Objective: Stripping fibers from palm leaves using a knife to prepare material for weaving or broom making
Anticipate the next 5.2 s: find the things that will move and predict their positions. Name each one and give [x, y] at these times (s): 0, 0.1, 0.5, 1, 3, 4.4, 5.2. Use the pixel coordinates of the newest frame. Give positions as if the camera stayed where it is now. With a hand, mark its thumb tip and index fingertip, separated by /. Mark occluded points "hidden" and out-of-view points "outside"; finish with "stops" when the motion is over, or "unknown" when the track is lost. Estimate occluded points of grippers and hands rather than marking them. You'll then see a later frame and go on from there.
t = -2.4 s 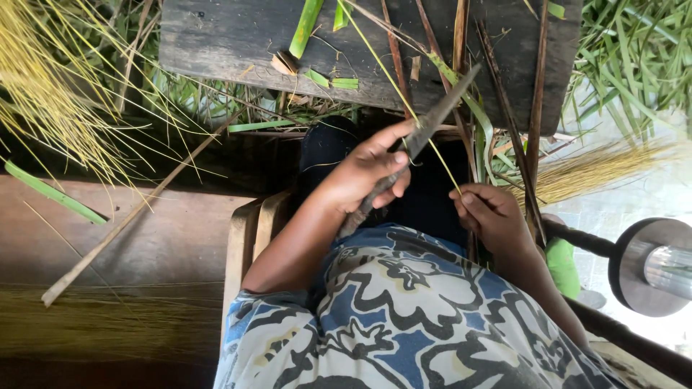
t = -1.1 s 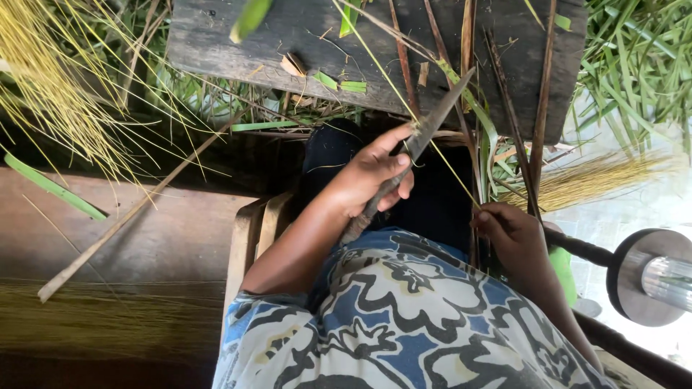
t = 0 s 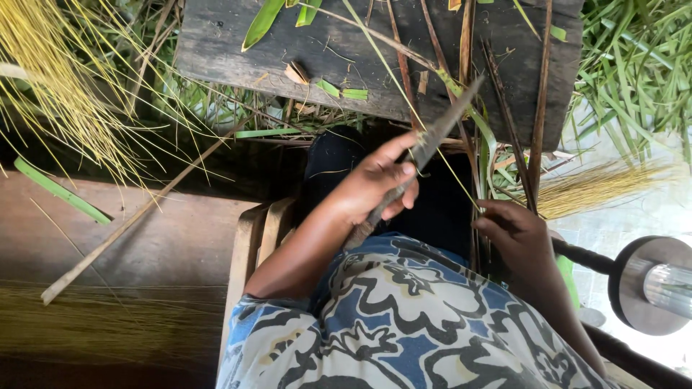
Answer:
knife: [416, 160] [420, 169] [405, 154] [425, 176] [412, 125] [411, 138] [425, 153]
thin yellow palm midrib: [415, 115] [416, 110] [418, 131] [427, 123] [523, 140] [538, 137] [533, 163]
left hand: [409, 167]/[420, 131] [416, 173]/[427, 138] [400, 160]/[411, 124] [423, 181]/[435, 147] [435, 138]/[431, 128] [413, 147]/[413, 91] [424, 162]/[434, 119]
right hand: [478, 219]/[479, 203] [476, 212]/[477, 203] [479, 230]/[480, 225] [471, 215]/[467, 215] outside [568, 148]/[571, 135] [556, 178]/[569, 167]

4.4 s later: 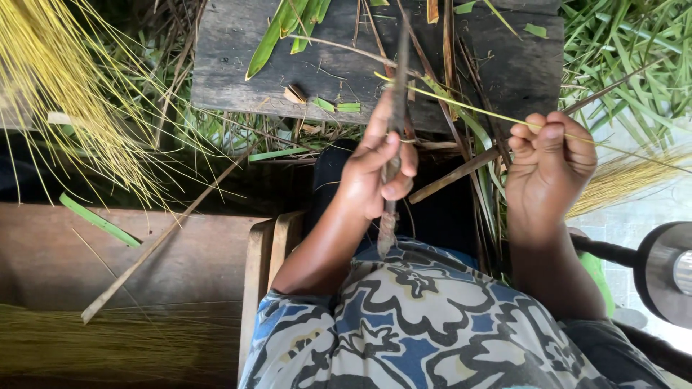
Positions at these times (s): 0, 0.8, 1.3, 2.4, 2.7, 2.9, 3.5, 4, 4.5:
knife: [396, 135] [411, 148] [422, 155] [403, 150] [434, 173] [443, 172] [443, 174] [390, 160] [437, 172]
thin yellow palm midrib: [519, 122] [517, 147] [522, 157] [513, 182] [515, 180] [515, 179] [498, 187] [513, 181] [498, 202]
left hand: [396, 142]/[394, 92] [409, 156]/[417, 116] [420, 164]/[432, 122] [402, 155]/[407, 111] [426, 188]/[443, 143] [437, 189]/[458, 141] [430, 192]/[453, 155] [398, 152]/[410, 130] [437, 174]/[449, 175]
right hand: [549, 128]/[551, 117] [541, 159]/[553, 147] [524, 157]/[527, 148] [516, 179]/[522, 178] [507, 169]/[512, 169] [505, 172]/[511, 168] [481, 179]/[493, 177] [518, 177]/[521, 181] [475, 180]/[478, 180]

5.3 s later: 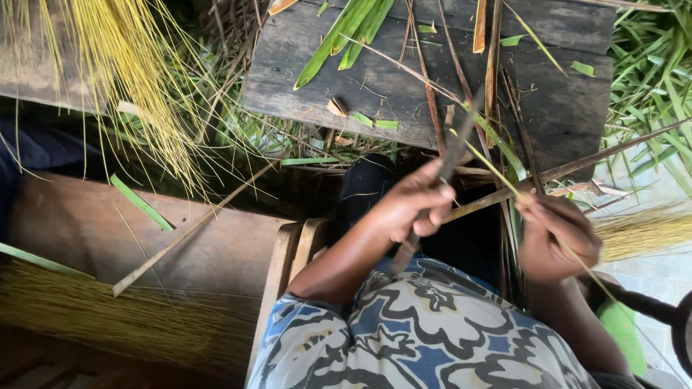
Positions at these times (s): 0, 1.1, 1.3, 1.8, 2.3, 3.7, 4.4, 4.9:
knife: [442, 179] [405, 166] [463, 194] [417, 170] [435, 203] [444, 190] [420, 184] [446, 187]
thin yellow palm midrib: [535, 216] [542, 227] [535, 236] [526, 218] [527, 195] hidden hidden hidden
left hand: [449, 197]/[465, 160] [415, 161]/[419, 143] [457, 202]/[470, 165] [422, 165]/[434, 137] [449, 208]/[453, 204] [456, 206]/[443, 192] [427, 204]/[418, 194] [456, 199]/[447, 192]
right hand: [522, 204]/[531, 209] [530, 222]/[534, 211] [499, 208]/[512, 212] [525, 215]/[526, 217] [527, 185]/[528, 177] [602, 249]/[600, 249] unknown

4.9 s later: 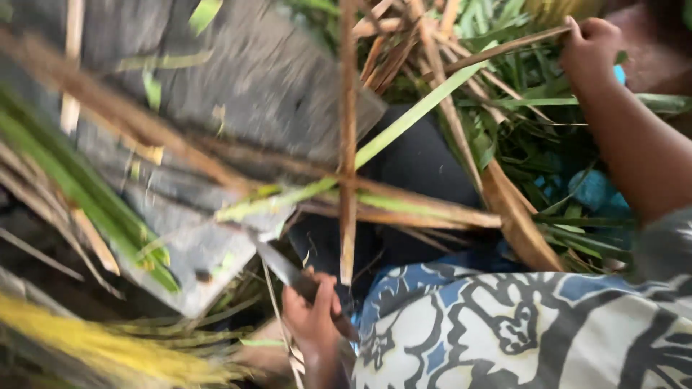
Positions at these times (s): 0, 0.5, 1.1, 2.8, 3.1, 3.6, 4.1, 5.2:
knife: [305, 286] [289, 305] [273, 328] [260, 342] [256, 323] [260, 292] [279, 294] hidden
stiff brown dried palm leaflet: [347, 135] [347, 135] [354, 116] hidden hidden hidden hidden hidden
bunch of green and brown leaf strips: [362, 194] [362, 194] [342, 180] outside outside [419, 36] [422, 59] [427, 79]
left hand: [326, 279]/[316, 275] [316, 308]/[304, 301] [299, 336]/[286, 328] [275, 350]/[270, 352] [269, 335]/[267, 327] [258, 288]/[264, 282] [276, 288]/[277, 283] [277, 216]/[277, 213]
right hand: [564, 13]/[572, 39] [424, 162]/[413, 102] [320, 222]/[335, 192] outside outside [385, 50]/[385, 51] [398, 85]/[398, 77] [444, 111]/[443, 102]

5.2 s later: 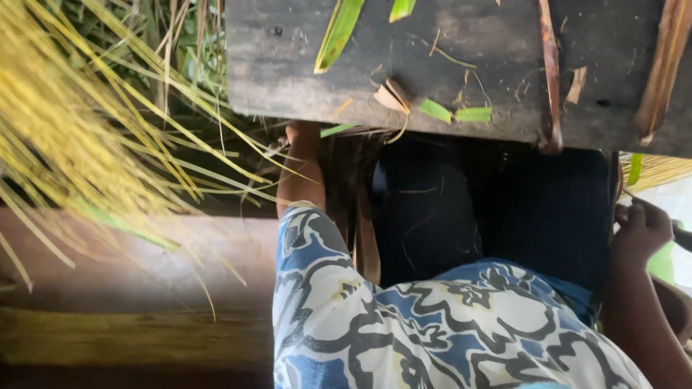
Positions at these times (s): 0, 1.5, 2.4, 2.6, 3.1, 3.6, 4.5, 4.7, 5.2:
knife: hidden [358, 186] hidden hidden [621, 246] [548, 246] [571, 273] [578, 281] [602, 348]
long tan dried palm leaflet: hidden [327, 238] hidden hidden outside outside [560, 204] [497, 250] outside
bunch of green and brown leaf strips: [630, 178] [651, 181] stops
left hand: [314, 129]/[311, 126] [356, 193]/[363, 181] unknown
right hand: [638, 206]/[635, 200] [628, 213]/[622, 209] [485, 266]/[550, 186] [502, 242]/[492, 231] outside [576, 266]/[564, 257] [579, 252]/[562, 248] [568, 252]/[557, 251] [602, 319]/[616, 329]

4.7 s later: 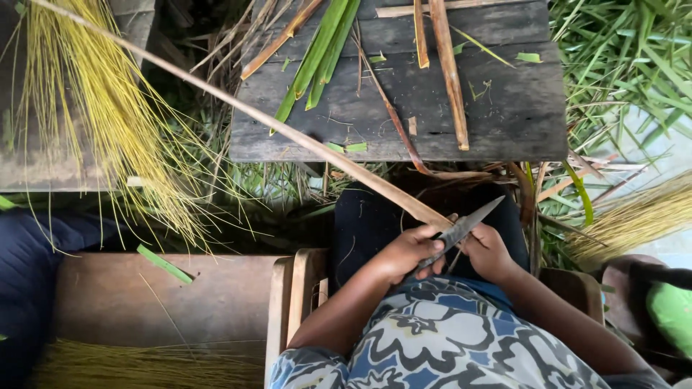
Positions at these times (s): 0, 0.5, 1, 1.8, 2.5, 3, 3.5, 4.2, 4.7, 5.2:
knife: [449, 238] [457, 273] [454, 227] [447, 224] [444, 220] [446, 220] [419, 200] [434, 211] [427, 212] [402, 198]
long tan dried palm leaflet: [270, 122] [246, 134] [414, 112] [418, 128] [419, 125] [402, 123] [375, 123] [386, 117] [381, 122] [366, 127]
left hand: [440, 245]/[450, 226] [446, 272]/[460, 263] [448, 237]/[453, 214] [435, 236]/[445, 205] [436, 233]/[442, 201] [440, 227]/[447, 199] [417, 208]/[417, 180] [431, 219]/[431, 189] [428, 223]/[424, 188] [404, 202]/[401, 174]
right hand: [461, 234]/[452, 234] [467, 260]/[470, 260] [465, 235]/[467, 248] [470, 239]/[476, 260] [466, 224]/[453, 221] [464, 225]/[459, 219] [460, 233]/[453, 228] [459, 231]/[452, 220] [453, 237]/[447, 223] [451, 240]/[445, 234]

